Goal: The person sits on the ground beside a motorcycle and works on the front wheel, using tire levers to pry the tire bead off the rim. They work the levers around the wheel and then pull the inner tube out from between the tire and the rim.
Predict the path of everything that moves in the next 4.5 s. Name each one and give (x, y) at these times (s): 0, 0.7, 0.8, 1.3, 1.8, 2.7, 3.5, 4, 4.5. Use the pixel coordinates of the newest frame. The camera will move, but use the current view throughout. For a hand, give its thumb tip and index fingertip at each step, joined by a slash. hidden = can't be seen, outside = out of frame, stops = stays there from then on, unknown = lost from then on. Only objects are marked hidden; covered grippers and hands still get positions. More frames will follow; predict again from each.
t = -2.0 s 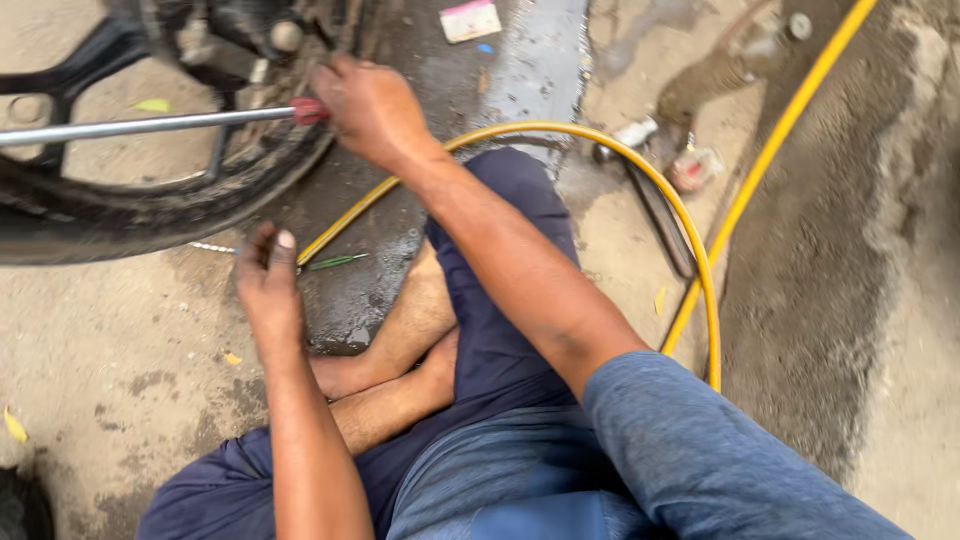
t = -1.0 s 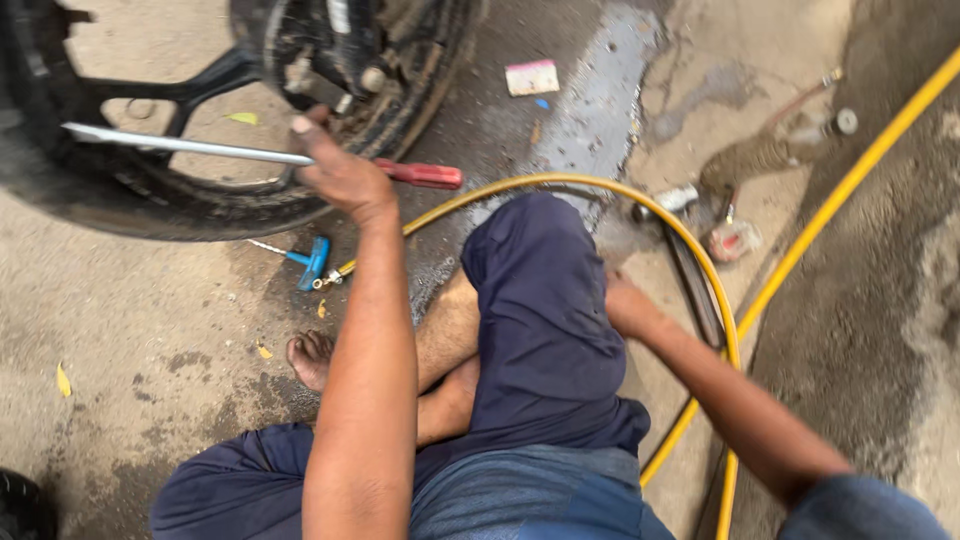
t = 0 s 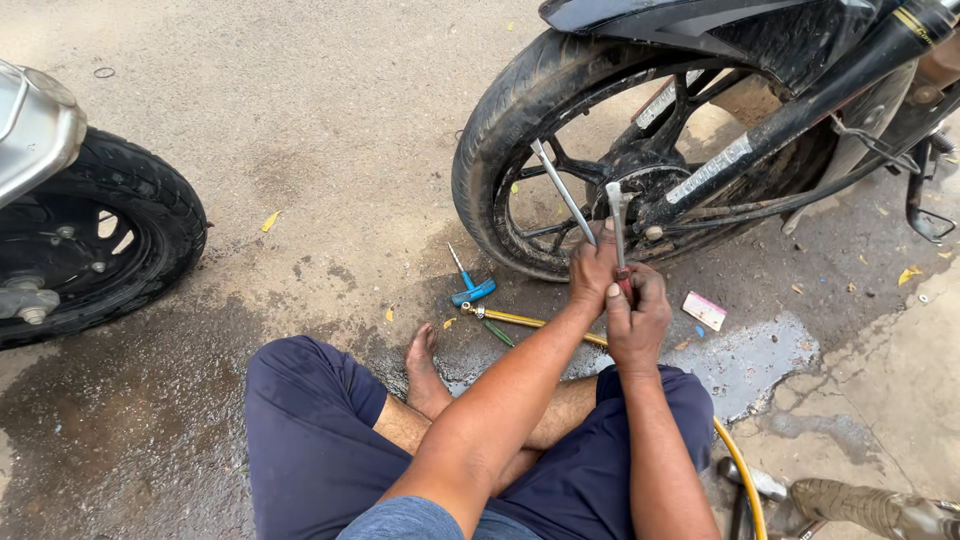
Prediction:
long red-handled tire lever: (582, 222) (591, 227) (596, 225) (605, 244) (613, 312) (579, 217) (574, 187) (608, 158) (623, 102)
short red-handled tire lever: (621, 258) (512, 250) (480, 245) (454, 237) (501, 278) (470, 196) (507, 176) (548, 137) (603, 82)
black motorcycle front wheel: (645, 165) (645, 165) (645, 165) (637, 157) (623, 182) (637, 162) (658, 142) stops
left hand: (611, 218)/(613, 237) (524, 267)/(511, 273) (486, 269)/(476, 258) (460, 247)/(465, 217) (525, 275)/(513, 250) (481, 203)/(481, 220) (519, 182)/(520, 193) (578, 151)/(552, 140) (622, 106)/(608, 101)
right hand: (610, 282)/(623, 278) (604, 267)/(618, 272) (605, 260)/(617, 263) (614, 304)/(632, 311) (614, 397)/(638, 396) (597, 261)/(606, 259) (584, 238)/(593, 212) (596, 219)/(608, 194) (556, 162)/(554, 172)

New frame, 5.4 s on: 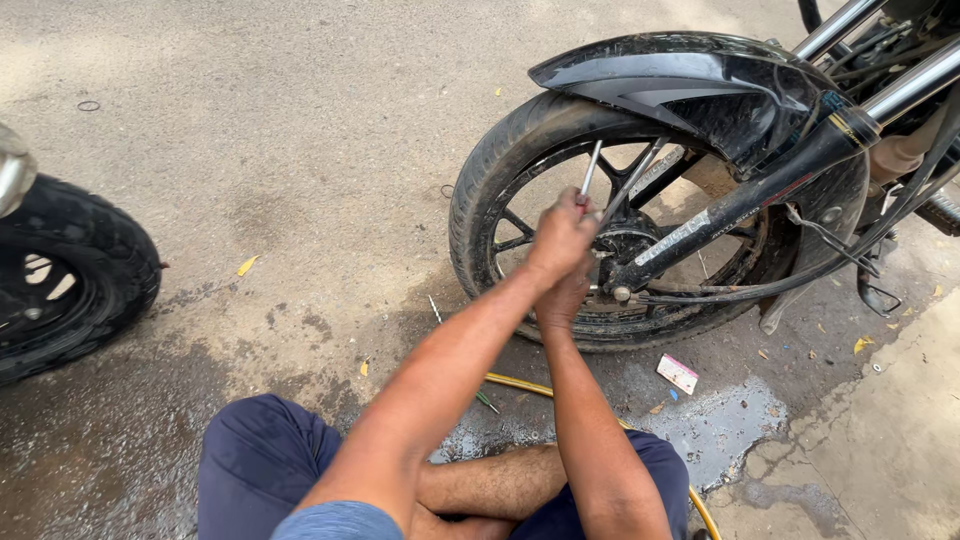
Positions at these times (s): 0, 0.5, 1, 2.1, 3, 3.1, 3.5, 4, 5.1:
long red-handled tire lever: (606, 214) (585, 232) (583, 226) (587, 224) (579, 228) (576, 233) (557, 248) (539, 229) (545, 258)
short red-handled tire lever: (583, 192) (604, 200) (583, 220) (607, 261) (593, 288) (596, 301) (710, 398) outside (704, 516)
black motorcycle front wheel: (622, 240) (623, 243) (614, 242) (608, 233) (607, 234) (608, 237) (604, 249) (589, 236) (571, 239)
left hand: (592, 208)/(586, 205) (647, 209)/(633, 221) (611, 236)/(602, 227) (595, 247)/(562, 221) (579, 257)/(569, 254) (574, 258)/(562, 255) (572, 288)/(551, 239) (547, 289)/(518, 262) (563, 301)/(523, 267)
right hand: (549, 253)/(571, 243) (543, 265)/(559, 264) (546, 268)/(572, 259) (553, 257)/(557, 247) (563, 280)/(564, 268) (563, 284)/(564, 273) (659, 385)/(656, 364) outside (708, 519)/(698, 515)

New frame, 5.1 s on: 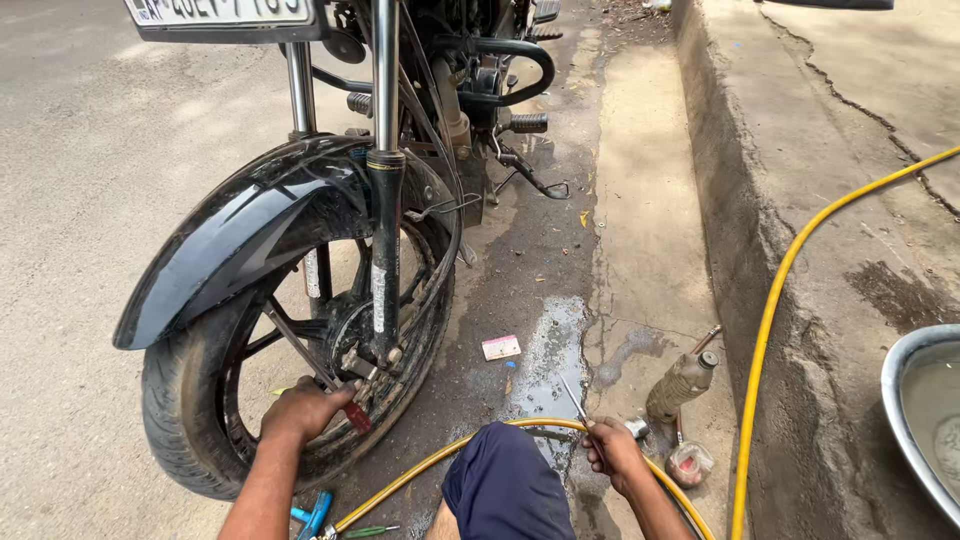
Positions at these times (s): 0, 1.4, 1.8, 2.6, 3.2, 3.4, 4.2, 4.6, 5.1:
long red-handled tire lever: (317, 369) (406, 337) (410, 301) (378, 298) (341, 366) (343, 354) (327, 341) (330, 370) (332, 372)
short red-handled tire lever: (585, 420) hidden hidden hidden hidden hidden (342, 340) (341, 369) (344, 392)
left hand: (356, 387)/(311, 391) (424, 360)/(358, 341) (425, 352)/(379, 339) (368, 348)/(343, 342) (351, 363)/(343, 362) (355, 358)/(340, 366) (344, 367)/(328, 363) (356, 374)/(337, 382) (354, 381)/(336, 383)
right hand: (587, 420)/(583, 423) (327, 321)/(338, 312) (323, 358)/(311, 338) (347, 342)/(341, 320) (333, 393)/(343, 366) (348, 372)/(350, 356) (340, 355)/(342, 339) (373, 371)/(370, 360) (374, 398)/(377, 385)

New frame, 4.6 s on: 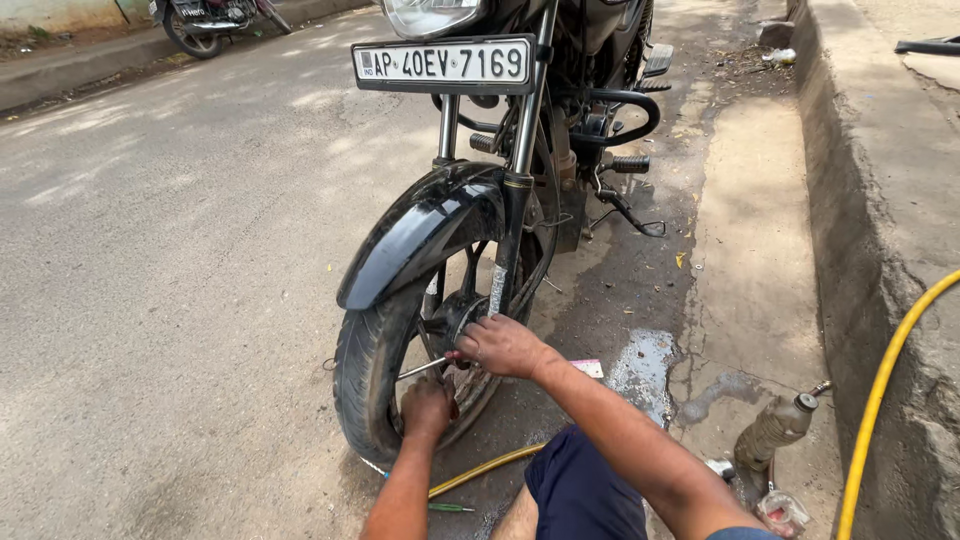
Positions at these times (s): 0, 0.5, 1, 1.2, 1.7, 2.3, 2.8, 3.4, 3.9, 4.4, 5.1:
long red-handled tire lever: (434, 363) (434, 366) (448, 321) (443, 327) (446, 316) (457, 312) (461, 308) (487, 322) (498, 310) (493, 311) (478, 315)
short red-handled tire lever: (446, 360) (444, 382) (437, 338) (479, 281) (445, 331) (421, 333) (499, 359) (447, 290) (455, 307) (462, 321) (456, 347)
left hand: (454, 370)/(437, 376) (451, 376)/(436, 377) (436, 370)/(432, 365) (435, 354)/(430, 356) (443, 357)/(433, 356) (446, 354)/(440, 359) (455, 341)/(447, 344) (493, 347)/(464, 337) (500, 347)/(477, 340) (486, 343)/(470, 334) (428, 392)/(413, 370)
right hand: (471, 366)/(470, 357) (468, 391)/(472, 381) (436, 364)/(444, 354) (498, 302)/(507, 294) (428, 356)/(436, 353) (402, 354)/(406, 358) (513, 375)/(519, 369) (460, 289)/(474, 284) (456, 314)/(456, 302) (482, 345)/(480, 325) (437, 355)/(448, 330)

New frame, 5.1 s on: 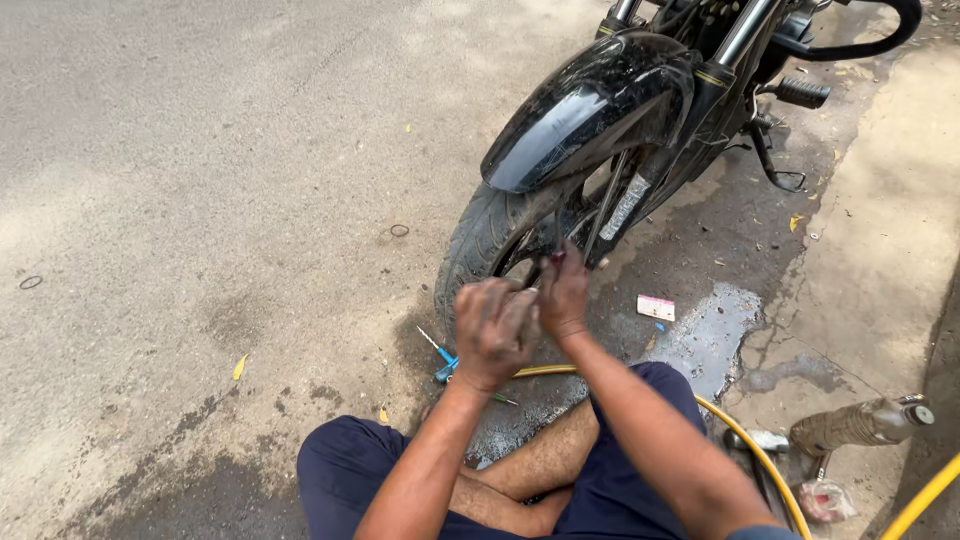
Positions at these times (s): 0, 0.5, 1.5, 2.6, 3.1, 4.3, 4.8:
short red-handled tire lever: (558, 251) (554, 246) (575, 286) (596, 275) hidden (574, 268) (559, 285)
black motorcycle front wheel: (540, 225) (551, 225) (556, 227) (550, 234) (534, 248) (549, 242) (555, 242)
left hand: (531, 291)/(522, 264) (512, 217)/(458, 175) (513, 217)/(453, 174) (516, 242)/(461, 182) (529, 251)/(475, 190) (522, 277)/(476, 202) (517, 270)/(472, 198)
right hand: (535, 253)/(554, 230) (542, 249)/(549, 244) (550, 283)/(566, 291) (625, 307)/(612, 272) (576, 231)/(583, 228) (594, 295)/(599, 287) (548, 290)/(556, 264)

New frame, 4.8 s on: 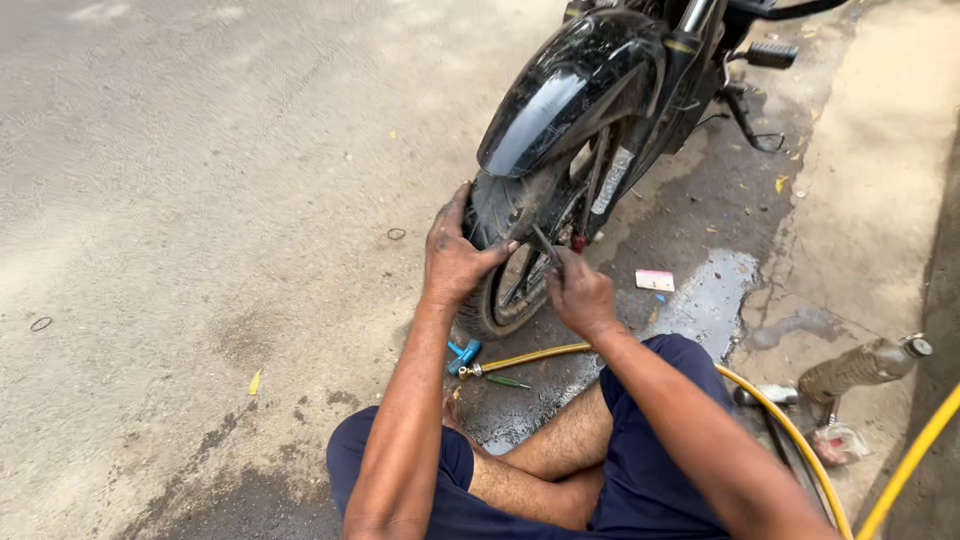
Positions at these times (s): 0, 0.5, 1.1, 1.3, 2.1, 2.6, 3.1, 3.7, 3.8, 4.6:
long red-handled tire lever: (594, 180) (594, 180) (594, 180) (594, 180) (594, 180) (601, 178) (547, 200) (534, 345) (522, 395) (520, 422)
short red-handled tire lever: (557, 260) (565, 215) (576, 198) (500, 288) (621, 274) (606, 260) (524, 250) (516, 388) (508, 429) (637, 210)
black motorcycle front wheel: (547, 218) (536, 217) (536, 216) (533, 212) (540, 200) (544, 197) (539, 199) (541, 204) (541, 202) (562, 186)
left hand: (515, 248)/(464, 184) (498, 255)/(441, 200) (487, 259)/(432, 220) (483, 262)/(431, 223) (506, 268)/(439, 230) (502, 263)/(433, 225) (489, 287)/(430, 247) (488, 279)/(425, 244) (488, 274)/(423, 239) (542, 207)/(474, 154)
right hand: (547, 266)/(551, 240) (560, 225)/(559, 210) (590, 204)/(582, 196) (482, 317)/(481, 313) (595, 270)/(597, 283) (572, 249)/(575, 244) (499, 262)/(494, 272) (492, 398)/(496, 406) (482, 434)/(484, 446) (654, 233)/(649, 209)

